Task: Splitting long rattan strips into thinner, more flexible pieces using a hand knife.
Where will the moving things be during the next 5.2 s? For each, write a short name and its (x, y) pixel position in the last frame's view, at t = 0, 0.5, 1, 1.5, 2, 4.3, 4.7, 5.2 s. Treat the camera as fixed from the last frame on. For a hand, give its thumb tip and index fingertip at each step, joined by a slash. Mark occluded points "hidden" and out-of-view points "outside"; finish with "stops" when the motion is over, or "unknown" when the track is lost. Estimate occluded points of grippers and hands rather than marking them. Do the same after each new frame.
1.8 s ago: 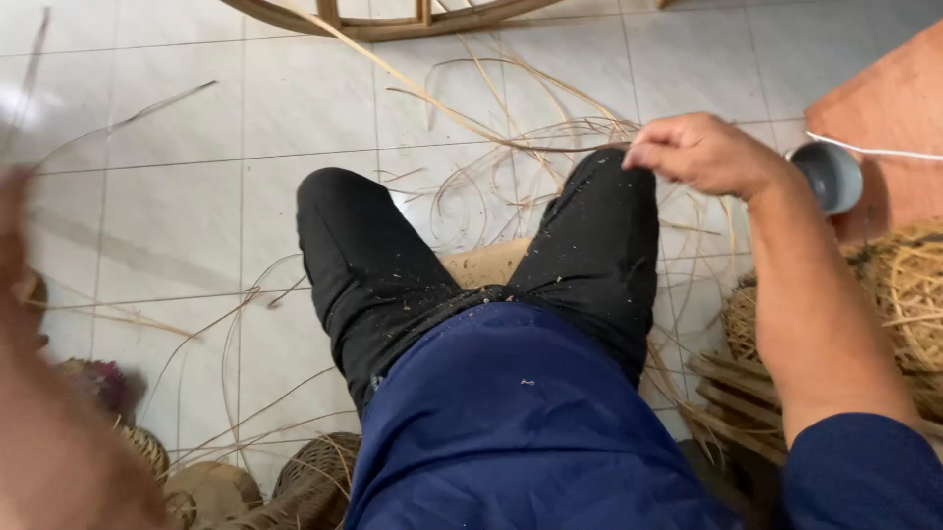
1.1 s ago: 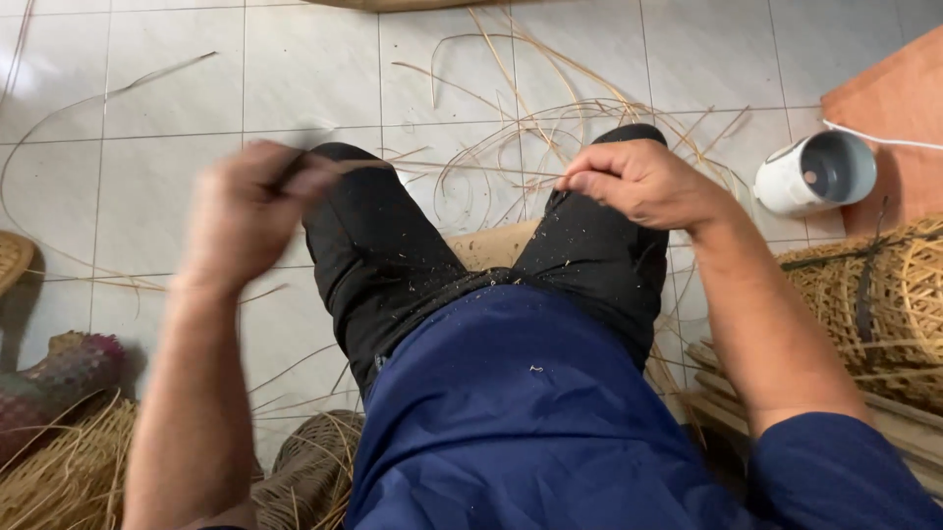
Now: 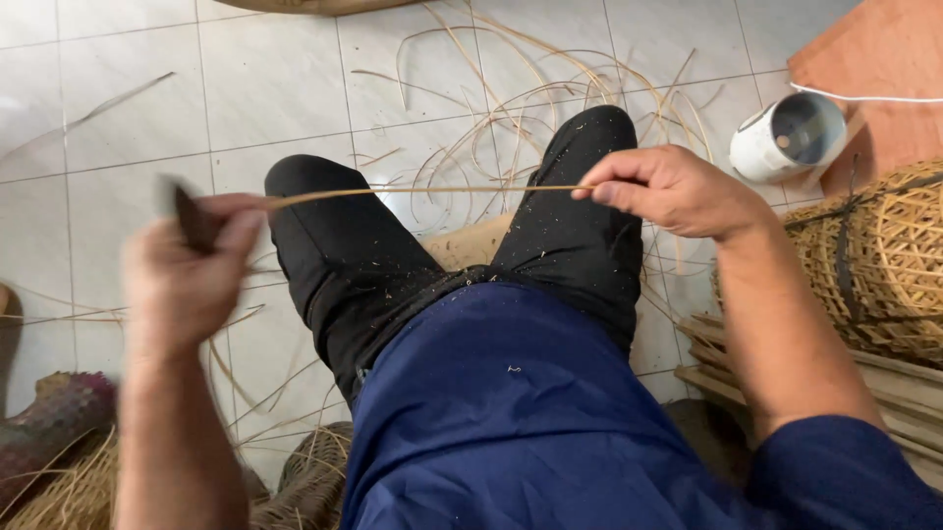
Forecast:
long knife with black handle: (192, 218) (46, 367) (196, 256) (393, 199) (440, 212) hidden (559, 102) (494, 101)
long thin rattan strip: (442, 190) (459, 180) (348, 224) (447, 204) (479, 178) hidden (407, 293) (385, 248)
left hand: (257, 216)/(258, 207) (15, 294)/(29, 301) (215, 271)/(225, 242) (420, 224)/(415, 218) (373, 244)/(371, 166) unknown
right hand: (591, 192)/(573, 197) (684, 158)/(680, 163) (635, 159)/(627, 116) (484, 234)/(433, 236) (448, 252)/(438, 234) unknown

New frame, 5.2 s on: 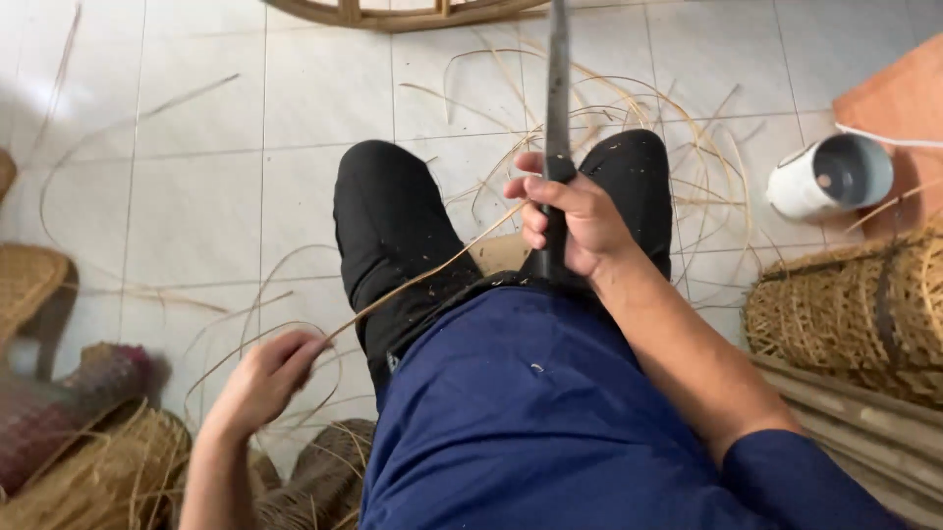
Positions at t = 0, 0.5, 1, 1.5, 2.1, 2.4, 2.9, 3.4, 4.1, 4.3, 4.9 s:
long knife with black handle: (557, 140) (576, 98) (537, 164) (542, 163) (537, 172) (625, 148) (602, 166) (609, 168) (552, 239) (520, 246) (599, 228)
long thin rattan strip: (442, 266) (432, 274) (501, 254) (440, 323) (504, 265) (504, 265) (490, 323) (531, 258) (517, 264) (521, 271) (539, 267)
left hand: (324, 342)/(329, 357) (216, 482)/(218, 472) (496, 278)/(504, 254) (346, 394)/(357, 375) (498, 289)/(502, 250) (468, 302)/(469, 309) (129, 269)/(47, 263) (520, 272)/(529, 265) (508, 279)/(526, 273) (517, 286)/(531, 279) (508, 290)/(512, 273)
right hand: (527, 183)/(519, 162) (545, 136)/(545, 123) (517, 220)/(512, 205) (520, 218)/(519, 205) (505, 235)/(506, 225) (563, 201)/(568, 196) (549, 238)/(552, 230) (547, 245)/(554, 232) (568, 304)/(568, 284) (550, 301)/(539, 278) (601, 248)/(567, 236)

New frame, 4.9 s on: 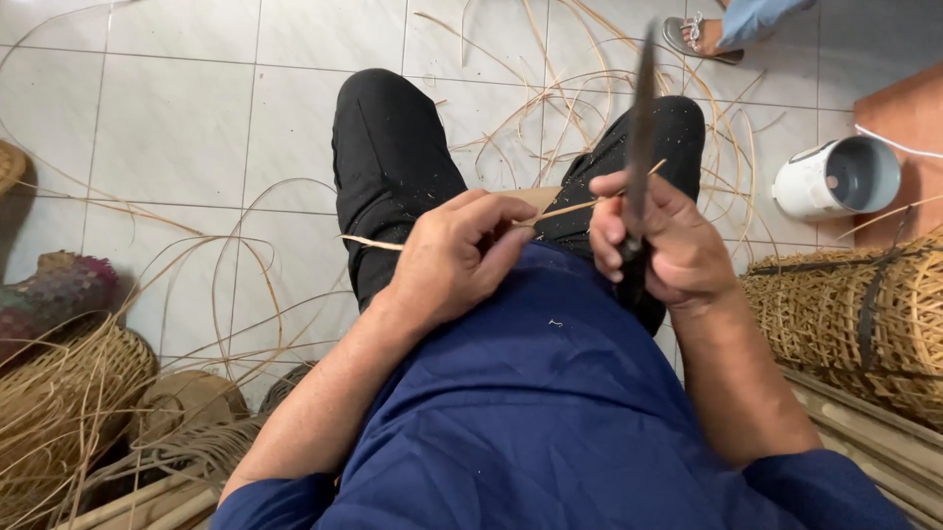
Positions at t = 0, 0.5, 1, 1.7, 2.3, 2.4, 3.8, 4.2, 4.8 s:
long knife with black handle: (637, 177) (768, 151) (696, 161) (783, 158) (739, 146) (738, 150) (533, 200) (513, 238) (500, 270)
long thin rattan strip: (563, 211) (576, 222) (573, 239) (576, 224) (597, 204) (597, 200) (584, 206) (590, 249) (575, 254)
left hand: (526, 231)/(533, 213) (514, 231)/(523, 222) (535, 262)/(558, 248) (522, 240)/(530, 258) (570, 216)/(572, 200) (575, 212)/(573, 186) (548, 222)/(538, 223) (528, 238)/(539, 248) (537, 255)/(519, 286)
right hand: (634, 200)/(597, 181) (751, 159)/(714, 134) (611, 213)/(606, 211) (708, 173)/(691, 197) (654, 182)/(637, 196) (657, 181)/(640, 195) (559, 248)/(551, 187) (547, 272)/(537, 218) (534, 293)/(530, 242)

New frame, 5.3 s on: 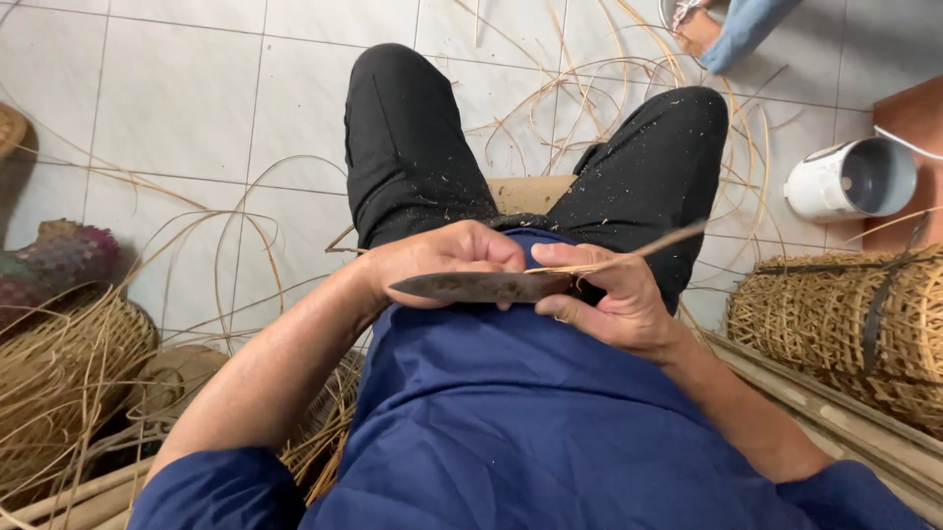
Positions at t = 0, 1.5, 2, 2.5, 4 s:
long knife with black handle: (494, 287) (480, 213) (594, 177) (715, 153) hidden
long thin rattan strip: (578, 268) (548, 293) (443, 313) hidden (557, 165)
left hand: (514, 278)/(508, 309) (540, 250)/(508, 260) (449, 331)/(421, 356) (491, 129)/outside (516, 194)/(536, 181)
right hand: (541, 307)/(535, 250) (543, 242)/(530, 193) (604, 222)/(616, 165) (641, 201)/(645, 171) (622, 203)/(605, 137)

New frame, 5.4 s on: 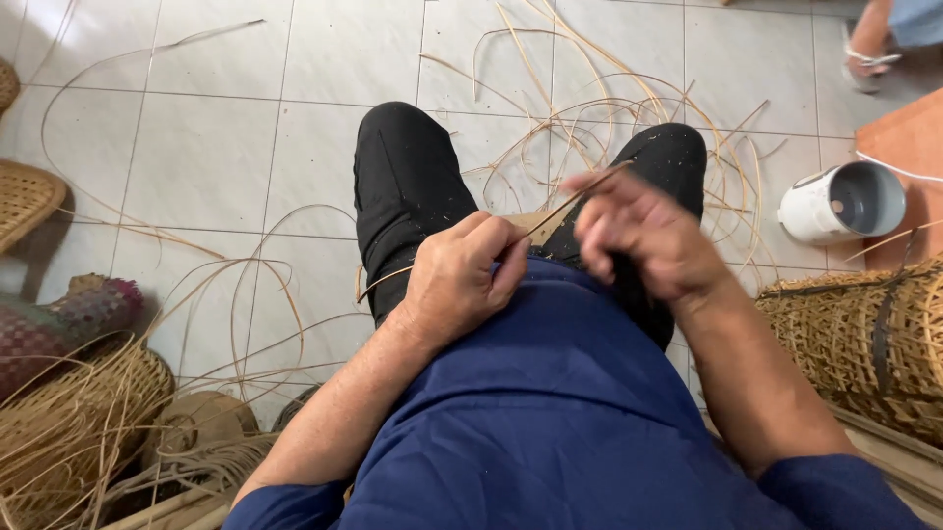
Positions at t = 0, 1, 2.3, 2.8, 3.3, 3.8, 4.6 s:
long knife with black handle: hidden (515, 205) hidden (617, 154) (527, 194) (610, 146) (594, 171)
long thin rattan strip: (548, 218) (566, 210) (546, 208) (532, 182) (556, 202) (553, 203) (542, 198)
left hand: (522, 238)/(513, 249) (521, 242)/(523, 250) (520, 241)/(520, 247) (502, 220)/(508, 230) (516, 232)/(518, 241) (517, 234)/(518, 245) (506, 225)/(507, 232)
right hand: (598, 229)/(573, 180) (567, 264)/(535, 217) (574, 244)/(543, 189) (623, 196)/(582, 153) (571, 248)/(528, 204) (622, 198)/(587, 139) (618, 229)/(573, 172)

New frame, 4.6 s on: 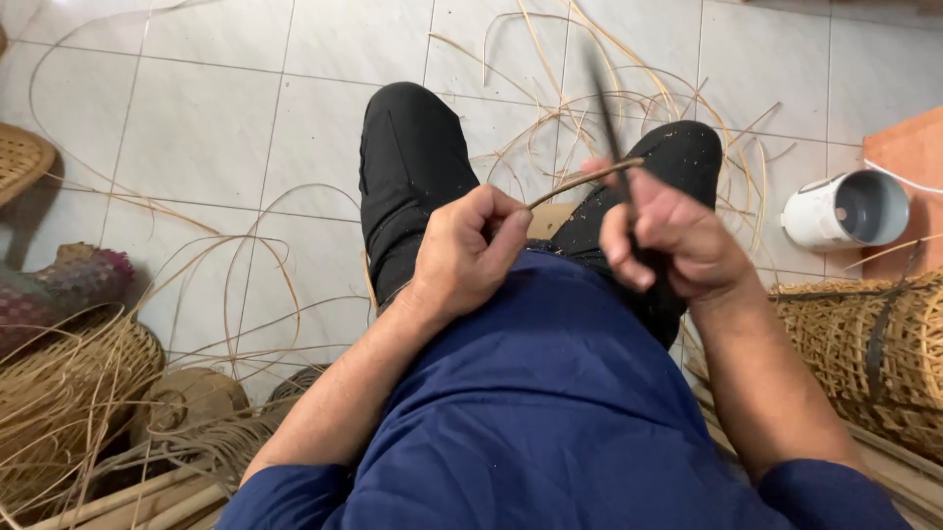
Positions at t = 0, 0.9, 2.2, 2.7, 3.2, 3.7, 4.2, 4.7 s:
long knife with black handle: (617, 165) (556, 171) (529, 181) (522, 181) (509, 196) (500, 207) stops
long thin rattan strip: (560, 190) (576, 187) (538, 203) (574, 187) (572, 181) (573, 186) (573, 196) (577, 196)
left hand: (521, 216)/(521, 223) (535, 217)/(542, 215) (521, 218)/(531, 207) (529, 224)/(542, 223) (550, 220)/(542, 247) (551, 233)/(557, 233) (553, 231)/(561, 232) (556, 233)/(552, 240)
right hand: (639, 228)/(594, 165) (593, 233)/(564, 173) (569, 261)/(554, 179) (558, 247)/(554, 181) (548, 251)/(552, 179) (554, 260)/(560, 183) (551, 257)/(557, 178) (546, 258)/(550, 171)

